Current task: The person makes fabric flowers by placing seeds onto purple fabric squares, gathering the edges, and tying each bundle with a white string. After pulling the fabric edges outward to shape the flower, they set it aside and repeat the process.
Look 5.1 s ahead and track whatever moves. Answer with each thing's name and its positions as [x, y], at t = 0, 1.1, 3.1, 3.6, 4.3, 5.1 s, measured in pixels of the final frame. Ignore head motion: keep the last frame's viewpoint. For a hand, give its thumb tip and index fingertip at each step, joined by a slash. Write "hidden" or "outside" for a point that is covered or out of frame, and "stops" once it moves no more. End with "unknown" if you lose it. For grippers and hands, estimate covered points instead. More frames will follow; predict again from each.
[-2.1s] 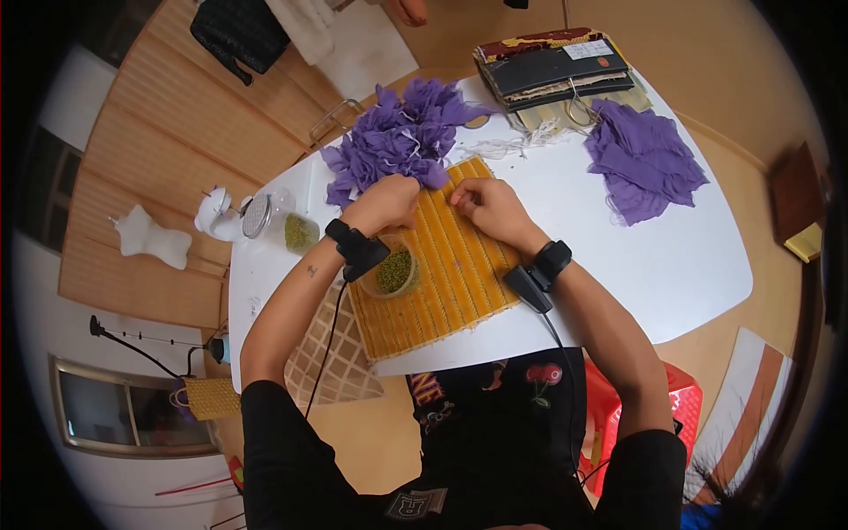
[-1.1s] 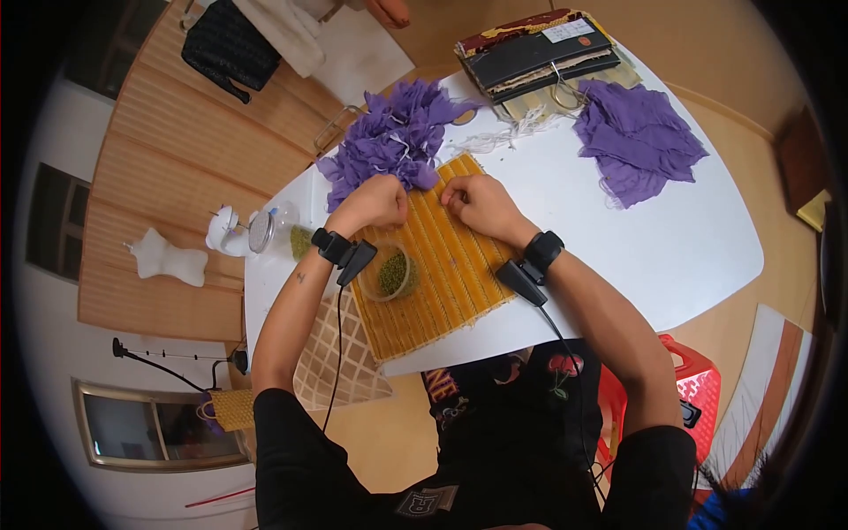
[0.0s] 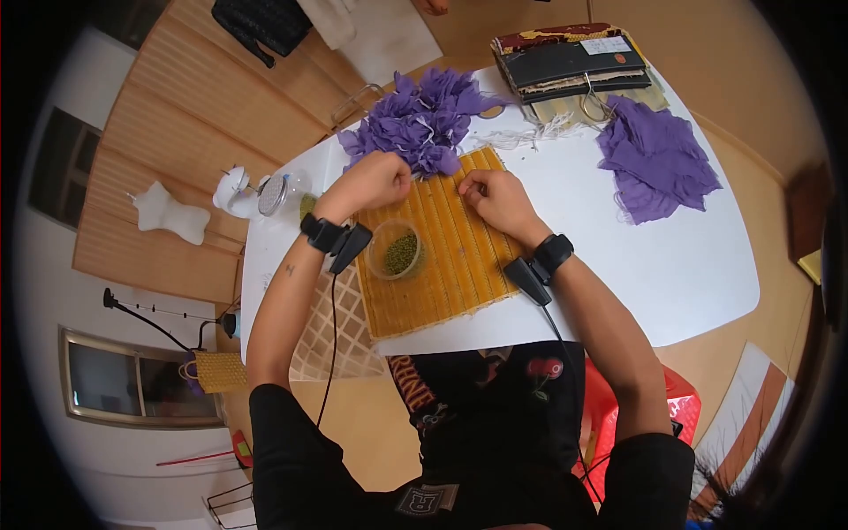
left hand: [399, 191]/[399, 192] [413, 196]/[411, 198] [381, 236]/[375, 235] [385, 234]/[380, 232] [519, 268]/[509, 278] [498, 246]/[497, 264]
right hand: [473, 193]/[466, 193] [476, 186]/[469, 186] [480, 167]/[470, 168] [478, 172]/[468, 171] [478, 177]/[468, 172] [624, 193]/[623, 184]

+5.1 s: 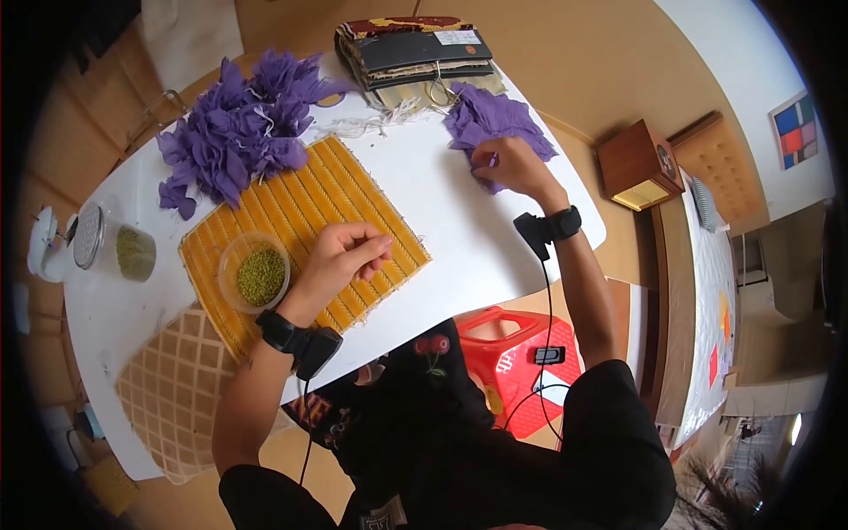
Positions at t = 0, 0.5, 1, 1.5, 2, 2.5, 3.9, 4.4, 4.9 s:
purple fabric square: hidden hidden hidden hidden [497, 112] [442, 56] [353, 268] [345, 242] [356, 233]
left hand: [387, 239]/[387, 258] [384, 239]/[384, 258] [384, 239]/[384, 258] [384, 240]/[386, 258] [385, 240]/[384, 260] [362, 211]/[386, 221] [313, 190]/[367, 191] [314, 199]/[369, 196] [367, 280]/[363, 237]
right hand: [481, 169]/[479, 160] [489, 151]/[486, 145] [491, 116]/[495, 115] [483, 107]/[494, 111] [511, 87]/[516, 96] [467, 68]/[462, 76] [343, 209]/[333, 203] [304, 175]/[291, 168] [239, 297]/[241, 292]

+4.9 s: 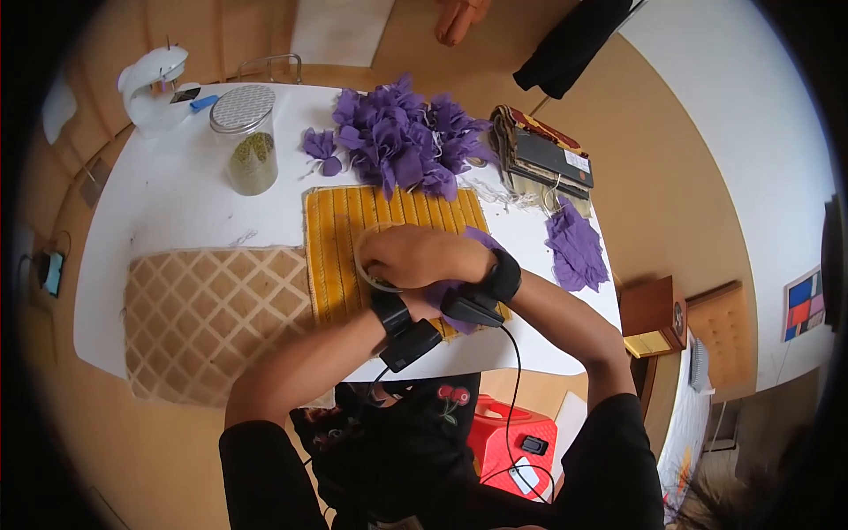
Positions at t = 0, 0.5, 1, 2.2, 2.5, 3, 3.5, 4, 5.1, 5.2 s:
purple fabric square: [474, 272] [480, 256] [480, 254] [453, 282] stops
handful of green mung beans: hidden hidden hidden [483, 213] [484, 222] [459, 271] stops
left hand: [468, 311]/[476, 278] [457, 307]/[471, 281] [458, 280]/[474, 270] [451, 240]/[471, 249] [465, 251]/[475, 249] [482, 287]/[476, 248] [475, 264]/[470, 250] [463, 242]/[470, 246] [456, 239]/[464, 250] [461, 241]/[472, 249]
right hand: [373, 267]/[368, 265] [378, 283]/[380, 280] [376, 267]/[372, 260] [488, 193]/[482, 208] [491, 193]/[485, 207] [500, 197]/[489, 217] [501, 208]/[492, 230] [504, 206]/[485, 229] [500, 217]/[476, 225] [504, 219]/[474, 223]

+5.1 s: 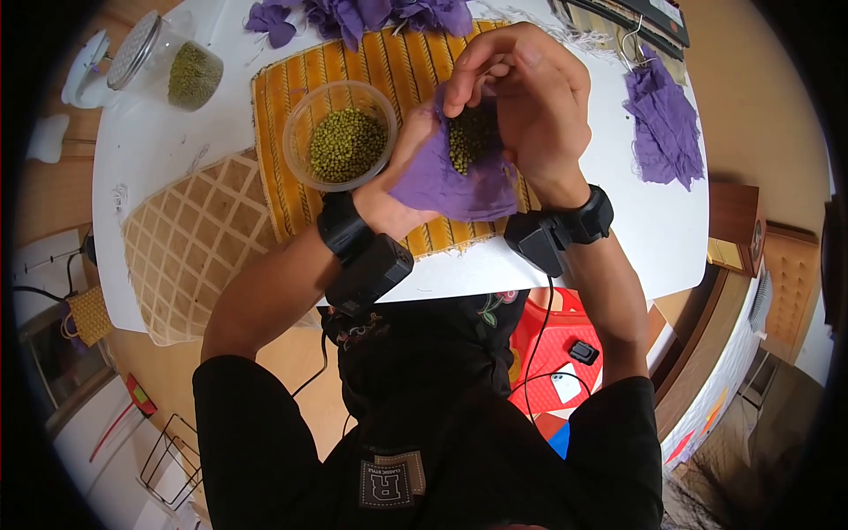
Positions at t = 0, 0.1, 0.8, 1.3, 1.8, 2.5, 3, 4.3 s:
purple fabric square: [457, 166] [457, 165] [457, 161] [465, 139] [502, 131] [524, 110] [510, 124] [524, 126]
left hand: [464, 93]/[479, 109] [470, 95]/[491, 108] [468, 82]/[499, 93] [469, 93]/[514, 94] [495, 113]/[511, 132] [501, 108]/[517, 130] [504, 120]/[512, 142] [538, 153]/[538, 170]
right hand: [516, 48]/[465, 68] [526, 53]/[464, 63] [467, 53]/[462, 24] [500, 169]/[496, 148] [503, 104]/[501, 86] [524, 91]/[517, 93] [513, 103]/[511, 98] [532, 98]/[529, 113]

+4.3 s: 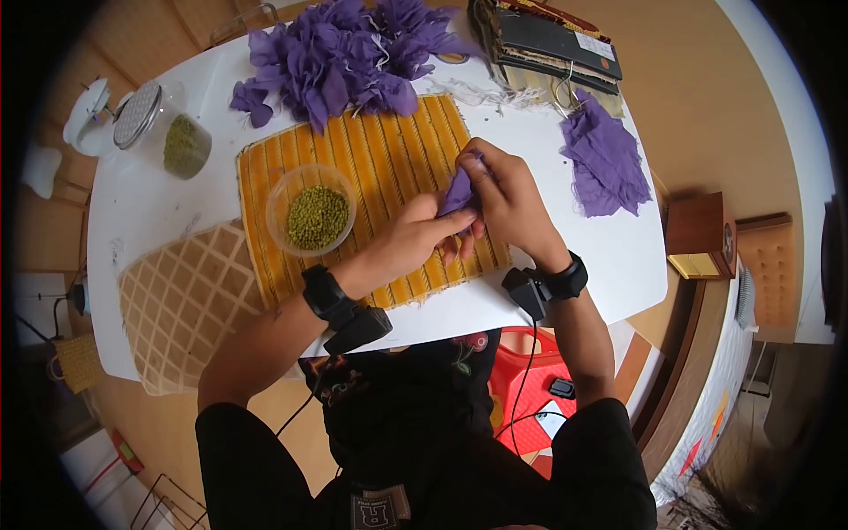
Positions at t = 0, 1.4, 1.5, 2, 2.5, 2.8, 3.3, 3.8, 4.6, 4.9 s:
purple fabric square: [458, 189] [456, 198] [457, 198] [457, 196] [450, 195] [445, 208] [451, 203] [452, 202] [442, 208] [453, 213]
left hand: [472, 211]/[475, 226] [441, 171]/[452, 209] [442, 177]/[447, 211] [449, 181]/[461, 207] [438, 176]/[455, 199] [445, 186]/[457, 210] [446, 186]/[466, 212] [447, 188]/[458, 211] [440, 174]/[449, 195] [456, 185]/[463, 211]
right hand: [462, 165]/[463, 177] [459, 165]/[461, 166] [460, 165]/[463, 166] [461, 161]/[463, 162] [440, 191]/[435, 170] [455, 177]/[457, 171] [458, 172]/[462, 168] [460, 171]/[463, 168] [454, 182]/[447, 167] [468, 188]/[469, 174]

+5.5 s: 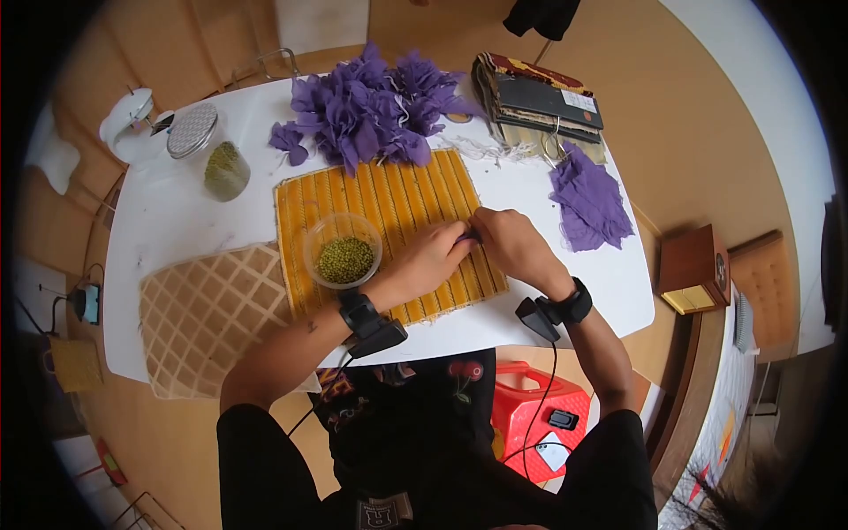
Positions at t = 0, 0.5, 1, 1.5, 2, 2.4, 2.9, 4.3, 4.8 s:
purple fabric square: [469, 236] [471, 237] [459, 208] [456, 209] [448, 204] [439, 205] [435, 210] [435, 203] [435, 211]
white string: hidden hidden hidden hidden [517, 119] [542, 91] [458, 256] [453, 235] [459, 215]
left hand: [471, 246]/[466, 243] [469, 243]/[464, 235] [460, 230]/[451, 235] [460, 226]/[461, 225] [453, 222]/[457, 218] [457, 217]/[461, 209] [457, 222]/[458, 216] [450, 212]/[454, 204] [450, 216]/[449, 209]
right hand: [477, 230]/[480, 231] [474, 231]/[475, 245] [499, 164]/[496, 170] [499, 147]/[498, 144] [530, 111]/[529, 106] [556, 85]/[553, 82] [473, 245]/[473, 240] [458, 213]/[453, 217] [467, 207]/[468, 212]

